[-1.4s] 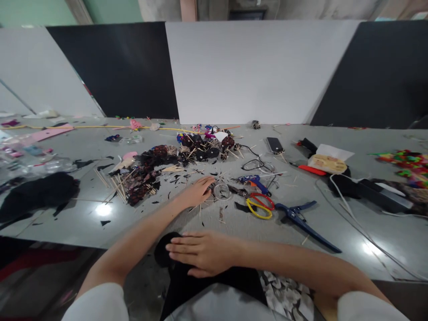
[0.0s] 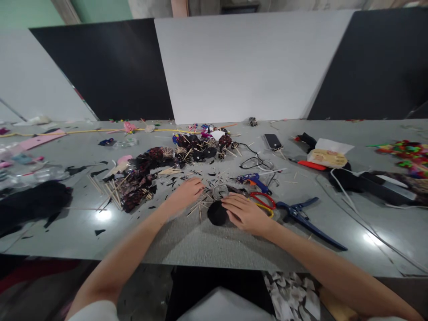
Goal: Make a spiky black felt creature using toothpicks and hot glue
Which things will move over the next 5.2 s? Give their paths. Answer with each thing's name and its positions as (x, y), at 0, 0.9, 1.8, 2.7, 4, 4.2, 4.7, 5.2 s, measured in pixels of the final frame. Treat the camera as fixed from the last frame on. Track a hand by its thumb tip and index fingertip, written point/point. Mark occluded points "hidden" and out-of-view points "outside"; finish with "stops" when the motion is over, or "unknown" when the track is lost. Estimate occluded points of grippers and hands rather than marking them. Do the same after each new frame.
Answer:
black felt circle: (218, 213) (211, 217) (215, 216) (221, 218) (223, 208) (223, 207) (222, 202) (223, 202)
curved black felt scrap: (235, 190) (235, 190) (235, 190) hidden (236, 191) (234, 190) (234, 185) (272, 166)
left hand: (203, 191)/(205, 192) (211, 205)/(207, 209) (213, 216)/(213, 221) (217, 220)/(228, 220) (214, 211)/(226, 207) (214, 211)/(226, 207) (215, 207)/(226, 202) (216, 208)/(226, 201)
right hand: (228, 213)/(218, 207) (223, 222)/(213, 216) (230, 214)/(222, 213) (233, 210)/(230, 212) (236, 195)/(237, 190) (233, 193)/(235, 190) (235, 190)/(236, 194) (276, 168)/(277, 171)

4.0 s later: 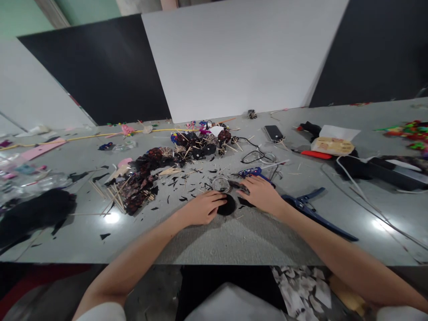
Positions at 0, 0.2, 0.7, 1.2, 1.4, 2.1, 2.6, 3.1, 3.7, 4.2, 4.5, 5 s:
curved black felt scrap: (238, 186) (236, 186) (236, 181) (274, 158) (289, 171) (294, 162) stops
left hand: (218, 209)/(229, 204) (218, 208)/(230, 204) (218, 204)/(229, 198) (219, 205)/(230, 198) (219, 205)/(229, 200) (220, 211)/(232, 207) (203, 188)/(209, 186) (199, 192)/(199, 195) (200, 193)/(202, 196) (216, 198)/(221, 196) (224, 208)/(224, 204) (227, 210)/(228, 203)
right hand: (238, 191)/(240, 185) (236, 189)/(238, 186) (238, 186)/(239, 190) (279, 161)/(280, 163) (298, 164)/(300, 166) (257, 175)/(253, 176) (240, 199)/(235, 197) (233, 213)/(223, 205) (235, 212)/(225, 206) (231, 205)/(227, 197) (231, 207)/(227, 202) (234, 209)/(230, 207)

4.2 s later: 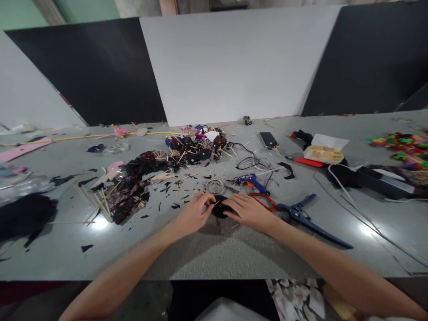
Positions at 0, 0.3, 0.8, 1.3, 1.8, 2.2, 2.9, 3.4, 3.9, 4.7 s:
blue hot glue gun: (251, 180) (251, 180) (251, 180) (251, 180) (251, 180) (251, 180) (250, 180) (259, 165) (271, 157) (236, 187)
wooden toothpick: hidden (219, 213) (222, 212) (223, 214) (222, 213) (222, 213) (212, 202) (211, 201) (211, 200) (214, 211)
left hand: (210, 205)/(214, 203) (217, 216)/(217, 212) (221, 218)/(222, 211) (227, 230)/(224, 208) (224, 224)/(221, 205) (225, 225)/(221, 206) (214, 208)/(211, 194) (213, 206)/(210, 192) (212, 207)/(210, 192) (215, 222)/(217, 202)
right hand: (225, 213)/(221, 205) (225, 214)/(221, 210) (227, 216)/(224, 215) (227, 217)/(224, 215) (227, 216)/(222, 212) (227, 217)/(222, 212) (245, 183)/(258, 182) (256, 171)/(263, 170) (265, 165)/(272, 160) (243, 198)/(238, 190)

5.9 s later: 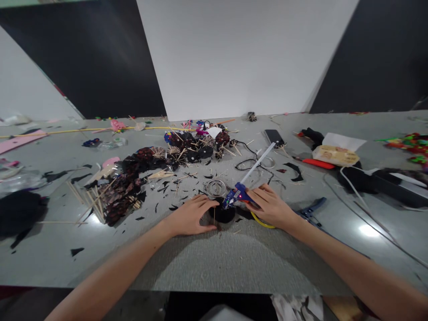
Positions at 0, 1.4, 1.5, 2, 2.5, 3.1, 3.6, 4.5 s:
blue hot glue gun: (238, 194) (237, 196) (237, 196) (237, 198) (236, 199) (235, 202) (236, 203) (310, 165)
left hand: (216, 229)/(219, 207) (215, 229)/(220, 217) (215, 229)/(220, 217) (216, 229)/(218, 215) (214, 230)/(213, 215) stops
right hand: (246, 202)/(241, 195) (246, 205)/(240, 196) (247, 204)/(239, 197) (246, 205)/(240, 200) (246, 206)/(239, 198) (246, 208)/(237, 199) (246, 208)/(237, 200) (298, 179)/(292, 169)

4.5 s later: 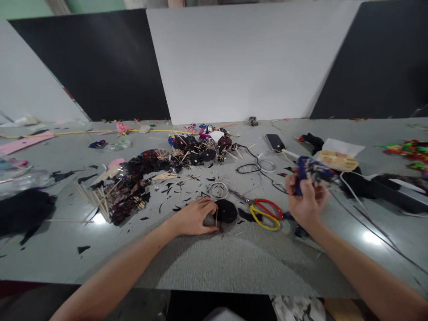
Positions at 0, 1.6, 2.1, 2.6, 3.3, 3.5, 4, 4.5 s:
blue hot glue gun: (309, 169) hidden (268, 173) (267, 174) (264, 174) (265, 174) (263, 175) hidden
left hand: (218, 230)/(215, 216) (222, 237)/(227, 216) (223, 237)/(226, 217) (222, 235)/(224, 231) (223, 238)/(224, 230) (223, 230)/(226, 220) (225, 232)/(226, 217) (222, 230)/(223, 217)

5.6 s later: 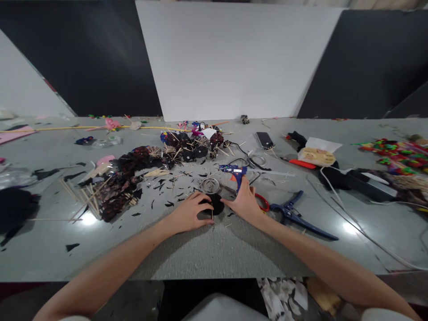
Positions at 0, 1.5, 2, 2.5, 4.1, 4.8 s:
black felt circle: (213, 204) (213, 204) (214, 205) (214, 204) (222, 222) hidden
blue hot glue gun: (237, 173) (236, 174) (236, 173) hidden (253, 164) (245, 168)
wooden toothpick: (212, 215) (212, 214) (212, 215) (212, 215) (221, 233) hidden
left hand: (213, 223)/(215, 212) (214, 222)/(215, 210) (214, 221)/(214, 213) (213, 219)/(214, 212) (119, 147)/(129, 156) unknown

